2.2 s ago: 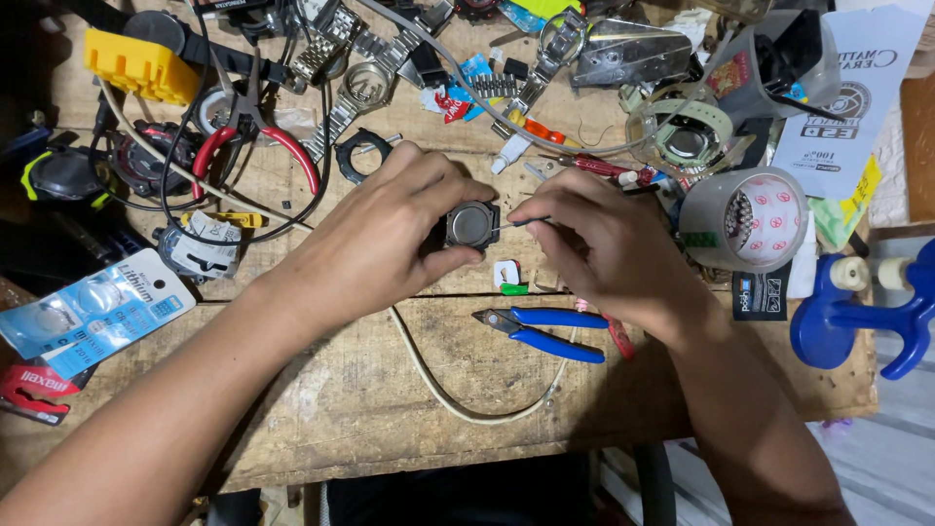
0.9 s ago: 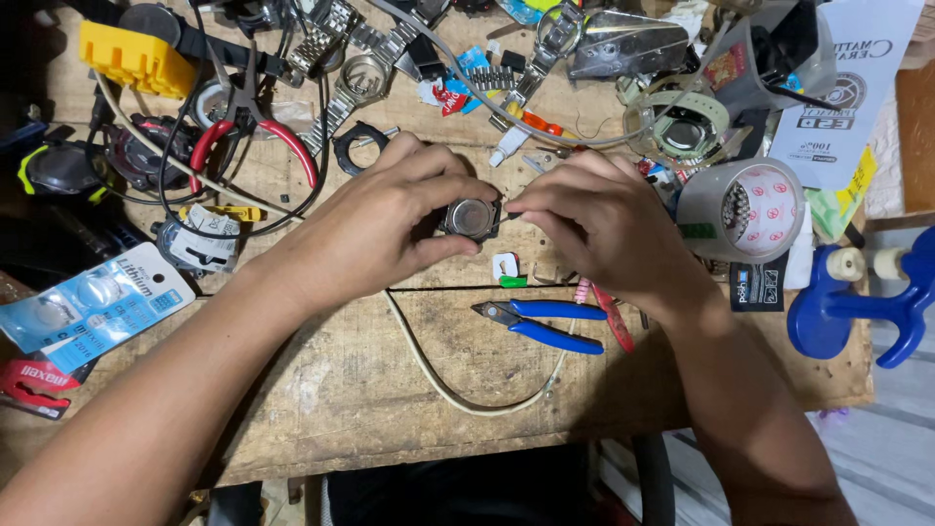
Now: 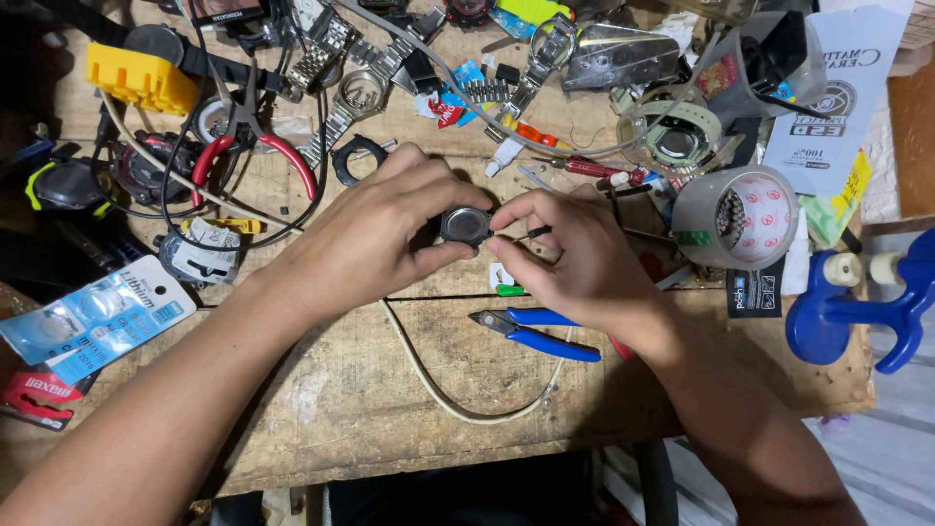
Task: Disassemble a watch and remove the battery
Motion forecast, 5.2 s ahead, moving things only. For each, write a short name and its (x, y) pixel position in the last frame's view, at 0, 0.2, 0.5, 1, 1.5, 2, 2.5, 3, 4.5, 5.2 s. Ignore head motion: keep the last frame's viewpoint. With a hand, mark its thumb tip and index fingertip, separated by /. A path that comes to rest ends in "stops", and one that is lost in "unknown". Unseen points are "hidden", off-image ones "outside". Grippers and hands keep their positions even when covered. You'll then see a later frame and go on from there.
round steel watch back cover: (466, 225) (466, 225) (467, 225) (475, 224) (477, 211) (478, 214) (455, 183) (459, 186) hidden hidden
small black precision screwdriver: (535, 232) (532, 234) (532, 233) (550, 235) (556, 247) (551, 255) (550, 232) (570, 222) (520, 206) (521, 209)
left hand: (472, 265)/(487, 208) (474, 266)/(488, 213) (475, 262)/(492, 212) (494, 233)/(504, 208) (491, 222)/(497, 212) (492, 227)/(495, 217) (466, 196)/(467, 152) (464, 196)/(472, 174) (444, 204)/(435, 196) (444, 208)/(442, 185)
right hand: (492, 247)/(499, 227) (489, 252)/(497, 226) (489, 246)/(496, 232) (502, 231)/(507, 221) (502, 216)/(511, 210) (503, 217)/(515, 215) (519, 211)/(514, 200) (521, 214)/(519, 189) (519, 211)/(512, 205) (520, 216)/(513, 208)

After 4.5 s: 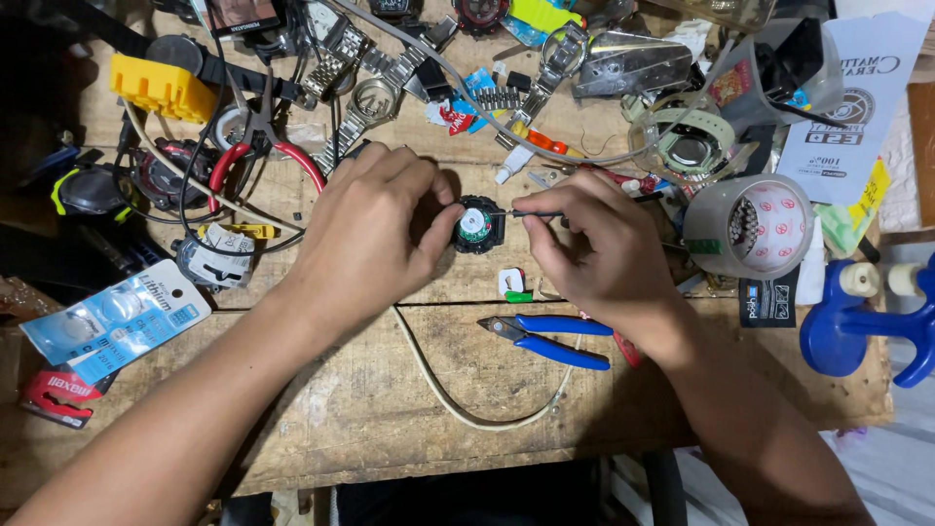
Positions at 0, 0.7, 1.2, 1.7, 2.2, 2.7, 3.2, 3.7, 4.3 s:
black watch case: (476, 225) (476, 226) (476, 227) (477, 227) (477, 214) (471, 211) (469, 209) (467, 208) (470, 217)
left hand: (453, 211)/(444, 203) (453, 215)/(452, 192) (455, 220)/(478, 193) (459, 221)/(475, 205) (455, 212)/(456, 201) (454, 202)/(452, 169) (460, 193)/(468, 176) (457, 196)/(453, 164) (467, 215)/(476, 218)

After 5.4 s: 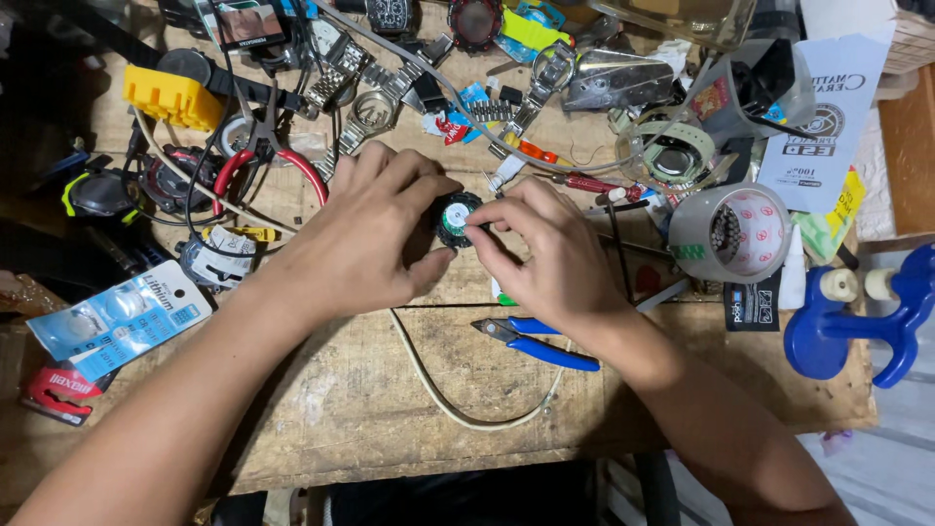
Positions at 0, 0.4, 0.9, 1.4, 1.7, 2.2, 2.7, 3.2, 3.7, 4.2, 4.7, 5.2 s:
black watch case: (459, 219) (460, 221) (458, 215) (463, 208) (466, 204) (472, 195) stops
round white digital watch module: (457, 218) (460, 221) (490, 215) (510, 230) (502, 230) (488, 238) (508, 245) (516, 248) (516, 249) (517, 243) (515, 234) (514, 230)
left hand: (451, 261)/(454, 183) (461, 259)/(453, 192) (469, 256)/(453, 179) (519, 264)/(521, 191) (513, 256)/(510, 204) (521, 270)/(463, 221) (528, 298)/(504, 217) (516, 282)/(511, 222) (514, 280)/(505, 228) (514, 272)/(506, 218) (514, 268)/(499, 214) (509, 258)/(505, 208)
right hand: (470, 231)/(473, 225) (478, 227)/(484, 224) (511, 219)/(512, 225) (529, 233)/(527, 243) (539, 229)/(532, 236) (522, 239)/(507, 232) (528, 229)/(519, 237) (538, 228)/(529, 235) (536, 231)/(527, 235) (536, 222)/(526, 231) (538, 227)/(519, 216) (537, 233)/(524, 204)

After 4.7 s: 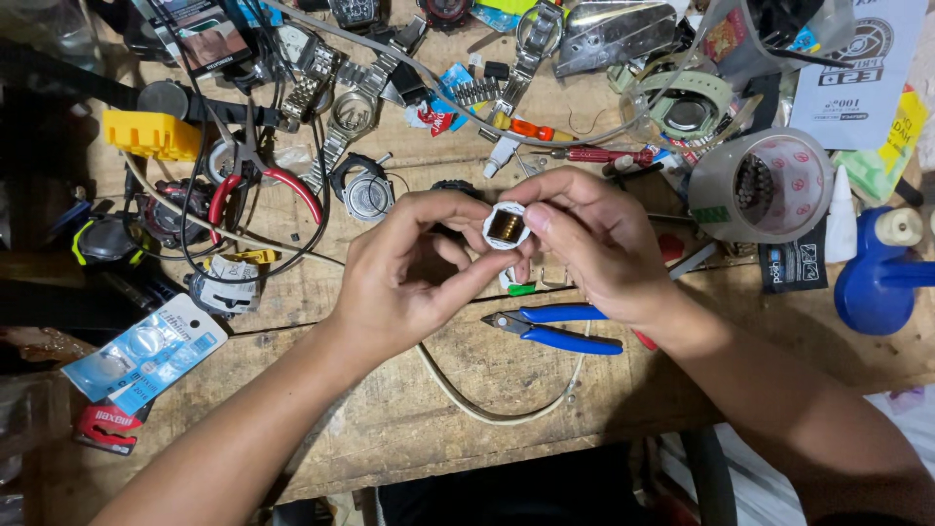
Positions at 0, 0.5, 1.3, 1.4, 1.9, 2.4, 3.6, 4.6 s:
round white digital watch module: (505, 226) (502, 224) (504, 208) (505, 208) (524, 191) (554, 168) (521, 212) (523, 212)
small black precision screwdriver: hidden (548, 203) (555, 188) (556, 187) (580, 177) (611, 173) (579, 203) (578, 204)
left hand: (506, 265)/(481, 211) (498, 256)/(487, 205) (489, 244)/(490, 185) (490, 244)/(492, 183) (473, 220)/(470, 200) (419, 180)/(415, 178) (489, 240)/(491, 222) (490, 244)/(492, 225)
right hand: (532, 215)/(511, 204) (529, 222)/(514, 193) (506, 236)/(515, 178) (512, 232)/(519, 181) (518, 220)/(548, 170) (548, 197)/(587, 153) (517, 236)/(549, 190) (521, 240)/(556, 191)

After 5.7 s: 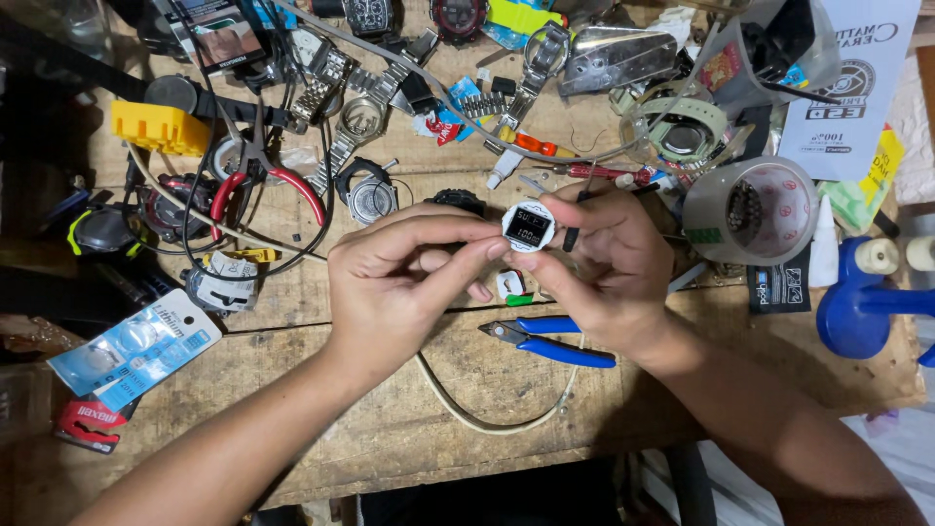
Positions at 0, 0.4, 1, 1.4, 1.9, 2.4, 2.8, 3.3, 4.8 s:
round white digital watch module: (527, 226) (534, 227) (531, 227) (531, 226) (532, 226) (524, 232) (511, 233) stops
left hand: (494, 253)/(492, 236) (498, 255)/(497, 237) (493, 255)/(497, 236) (496, 254)/(500, 239) (501, 257)/(501, 234) (483, 253)/(481, 193) (496, 269)/(501, 211) (497, 271)/(503, 215) (491, 265)/(505, 204)
right hand: (530, 256)/(561, 209) (540, 255)/(571, 209) (533, 254)/(562, 205) (532, 255)/(554, 211) (532, 252)/(553, 205) (527, 256)/(535, 208) (518, 260)/(530, 204) (521, 261)/(556, 228) (548, 245)/(551, 210)

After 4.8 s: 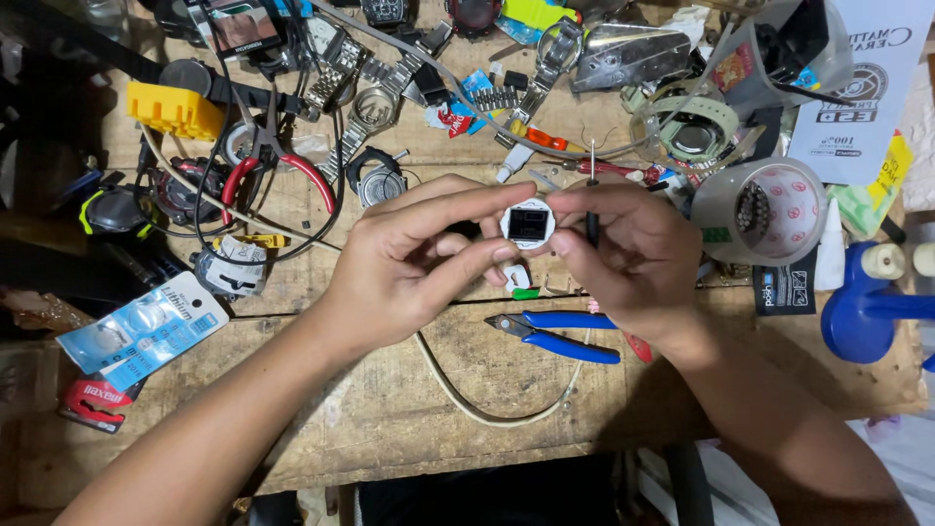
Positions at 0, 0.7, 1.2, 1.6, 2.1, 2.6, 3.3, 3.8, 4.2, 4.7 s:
small black precision screwdriver: (592, 209) (591, 218) (594, 217) (592, 217) (587, 208) (572, 207) (563, 210) (564, 216) stops
left hand: (504, 254)/(521, 193) (505, 256)/(525, 196) (510, 262)/(526, 195) (510, 258)/(526, 195) (510, 252)/(516, 188) (512, 252)/(515, 186) (496, 234)/(524, 198) (500, 243)/(515, 203) (500, 245)/(517, 202) (495, 247)/(519, 212)
right hand: (558, 238)/(562, 203) (553, 246)/(555, 225) (560, 250)/(562, 218) (559, 244)/(560, 212) (554, 242)/(553, 205) (537, 241)/(536, 204) (548, 234)/(540, 200) (548, 241)/(546, 213) stops

